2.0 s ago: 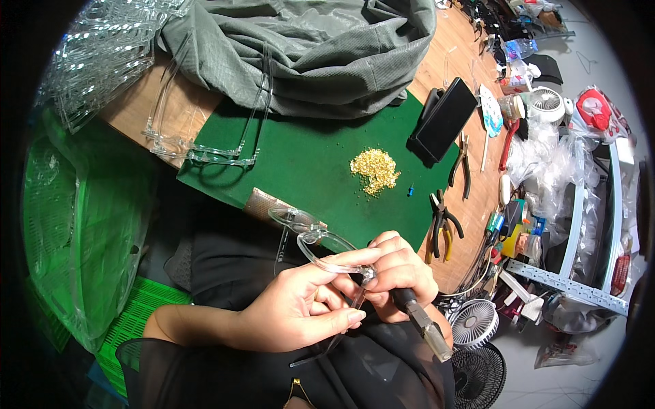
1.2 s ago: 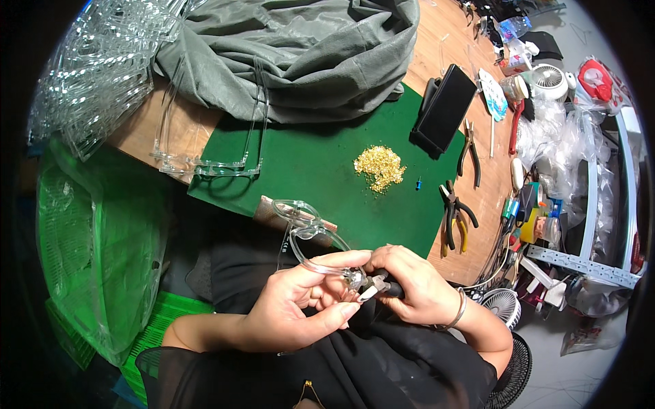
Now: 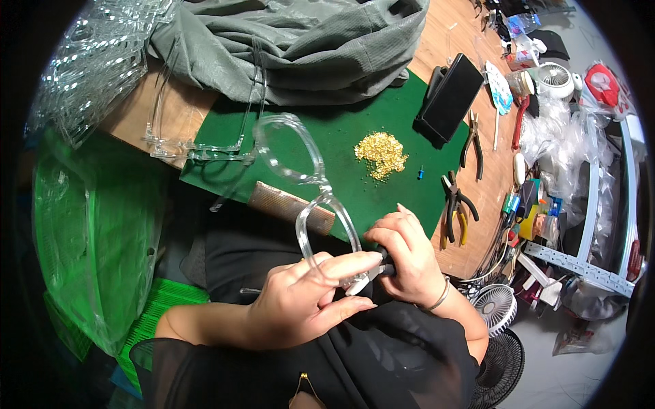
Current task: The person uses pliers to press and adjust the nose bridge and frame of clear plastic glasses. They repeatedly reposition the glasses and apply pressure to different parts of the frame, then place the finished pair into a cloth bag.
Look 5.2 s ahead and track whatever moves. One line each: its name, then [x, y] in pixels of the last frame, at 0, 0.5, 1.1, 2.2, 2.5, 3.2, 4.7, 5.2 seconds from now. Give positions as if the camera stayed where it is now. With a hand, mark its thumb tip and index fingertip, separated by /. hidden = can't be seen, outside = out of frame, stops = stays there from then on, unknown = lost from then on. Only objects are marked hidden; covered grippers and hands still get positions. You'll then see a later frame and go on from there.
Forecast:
clear plastic glasses frame: [325, 191] [317, 187] [326, 179] [378, 187] [383, 189] [390, 196] [414, 246] [392, 220]
black-handled flat-jaw pliers: [377, 272] [356, 220] [366, 192] [427, 304] [426, 305] [433, 310] [395, 275] [384, 271]
left hand: [360, 302]/[371, 256] [345, 300]/[359, 261] [329, 278]/[305, 201] [359, 277]/[336, 190] [359, 278]/[337, 197] [364, 288]/[343, 200] [369, 301]/[376, 263] [375, 299]/[349, 218]
right hand: [377, 260]/[370, 233] [374, 229]/[372, 190] [367, 200]/[372, 190] [361, 282]/[378, 270] [361, 284]/[378, 276] [372, 293]/[385, 275] [389, 261]/[387, 245] [391, 266]/[379, 236]

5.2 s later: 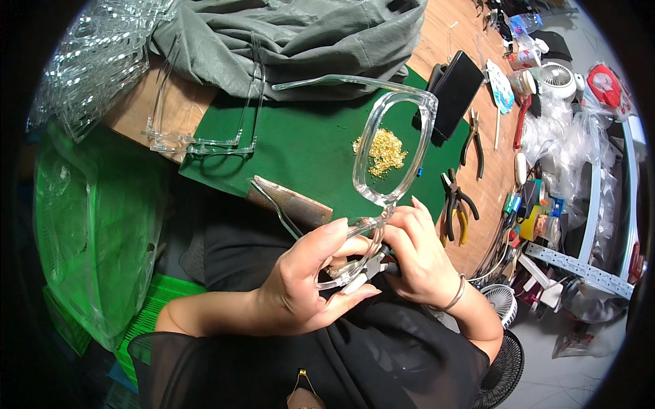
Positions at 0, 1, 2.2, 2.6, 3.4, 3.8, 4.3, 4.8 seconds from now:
clear plastic glasses frame: [387, 213] [339, 174] [382, 182] [391, 188] [391, 187] [392, 191] [388, 189] [386, 189]
black-handled flat-jaw pliers: [381, 267] [365, 177] [431, 302] [423, 302] [423, 303] [426, 304] [426, 300] [422, 299]
left hand: [371, 295]/[341, 208] [328, 276]/[272, 166] [365, 285]/[344, 183] [364, 282]/[354, 198] [363, 284]/[349, 191] [363, 284]/[352, 193] [362, 288]/[353, 203] [357, 285]/[343, 191]
right hand: [388, 262]/[376, 231] [365, 188]/[371, 177] [368, 279]/[380, 269] [360, 275]/[378, 269] [361, 279]/[378, 272] [358, 280]/[379, 274] stops

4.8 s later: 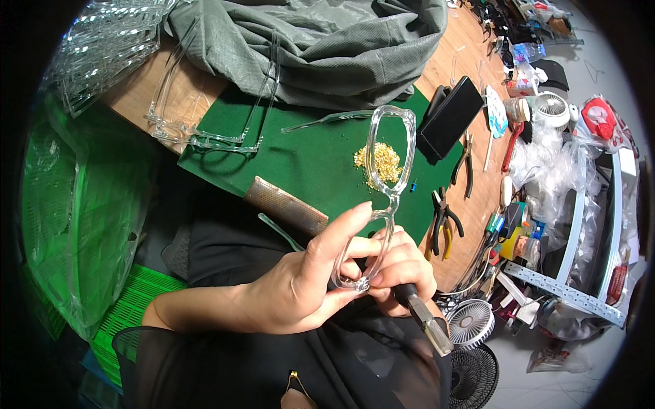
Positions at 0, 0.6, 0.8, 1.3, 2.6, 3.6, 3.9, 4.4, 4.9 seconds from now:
clear plastic glasses frame: [393, 203] [399, 225] [400, 236] [409, 271] [354, 178] [361, 259] [362, 263] [354, 260] [344, 254]
black-handled flat-jaw pliers: [418, 307] [379, 283] [380, 285] [381, 283] [389, 197] [424, 293] [430, 297] [431, 291] [386, 284]
left hand: [355, 292]/[357, 203] [368, 318]/[362, 219] [370, 307]/[380, 234] [364, 300]/[354, 290] [343, 284]/[305, 147] [358, 302]/[372, 251] [355, 307]/[372, 259] [352, 307]/[369, 261] [347, 299]/[356, 266]
right hand: [357, 291]/[374, 281] [379, 283]/[375, 255] [379, 286]/[376, 258] [376, 278]/[377, 254] [380, 205]/[387, 198] [372, 259]/[388, 255] [374, 267]/[390, 262] [374, 272]/[391, 257] [371, 303]/[364, 290]

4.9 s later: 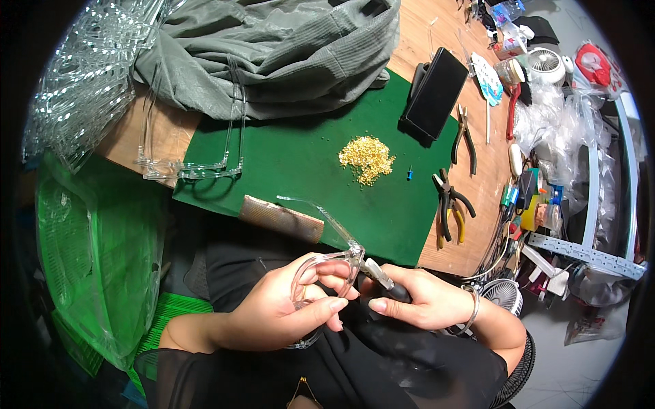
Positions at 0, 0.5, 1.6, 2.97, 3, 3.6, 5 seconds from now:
clear plastic glasses frame: [333, 260] [334, 262] [312, 252] [353, 268] [352, 268] [354, 274] [331, 271]
black-handled flat-jaw pliers: [387, 283] [382, 277] [387, 197] [422, 291] [422, 291] [426, 291] [379, 284]
left hand: [340, 304]/[348, 270] [343, 298]/[347, 267] [322, 300]/[330, 244] [351, 313]/[362, 266] [351, 313]/[362, 266] [347, 318]/[361, 270] [338, 309]/[341, 280]
right hand: [370, 305]/[367, 291] [362, 296]/[378, 293] [381, 210]/[387, 199] [363, 267]/[374, 261] [363, 268]/[374, 262] [361, 278]/[373, 267] [364, 308]/[372, 300]

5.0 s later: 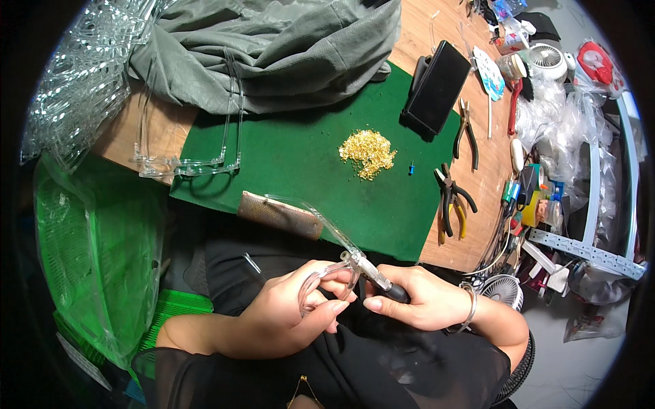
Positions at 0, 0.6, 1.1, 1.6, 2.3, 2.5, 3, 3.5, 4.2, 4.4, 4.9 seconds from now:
clear plastic glasses frame: [333, 269] [319, 263] [282, 292] [313, 277] [330, 238] [336, 240] [335, 268] [343, 265] [347, 268] [346, 268] [333, 271]
black-handled flat-jaw pliers: [381, 281] [383, 264] [355, 213] [349, 215] [364, 180] [382, 182] [422, 299] [420, 305] [419, 318] [420, 314] [386, 277]
left hand: [339, 308]/[343, 278] [333, 318]/[345, 269] [303, 308]/[330, 250] [331, 351]/[343, 313] [362, 283]/[346, 218] [366, 286]/[347, 218] [361, 300]/[353, 250] [356, 302]/[354, 243] [360, 306]/[358, 251] [356, 306]/[354, 246] [341, 303]/[358, 256]
right hand: [366, 306]/[374, 298] [373, 288]/[368, 269] [362, 225]/[365, 187] [364, 227]/[365, 184] [364, 191]/[372, 183] [369, 189]/[379, 185] [359, 283]/[371, 278] [354, 284]/[364, 278] [356, 287]/[367, 281] [352, 290]/[365, 279] [385, 281]/[373, 255]

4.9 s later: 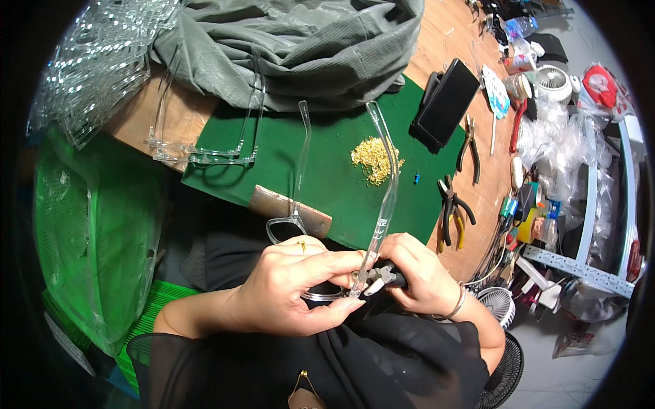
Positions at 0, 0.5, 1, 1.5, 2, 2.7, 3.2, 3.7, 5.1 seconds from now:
clear plastic glasses frame: [343, 266] [342, 273] [290, 223] [327, 244] [320, 226] [337, 246] [349, 263] [350, 266] [353, 268]
black-handled flat-jaw pliers: [388, 277] [384, 282] [385, 275] [372, 221] [384, 182] [409, 188] [426, 287] [421, 296] [424, 297]
left hand: [347, 298]/[368, 252] [342, 296]/[365, 269] [351, 306]/[366, 277] [355, 287]/[357, 232] [337, 263]/[337, 222] [355, 275]/[361, 217] [362, 291]/[372, 233] [364, 292]/[371, 236] [366, 295]/[371, 240]
right hand: [386, 281]/[378, 255] [387, 279]/[383, 258] [366, 265]/[389, 261] [375, 234]/[377, 193] [378, 192]/[384, 186] [380, 205]/[388, 197] [365, 270]/[375, 266] [363, 272]/[376, 270] [361, 280]/[377, 272]

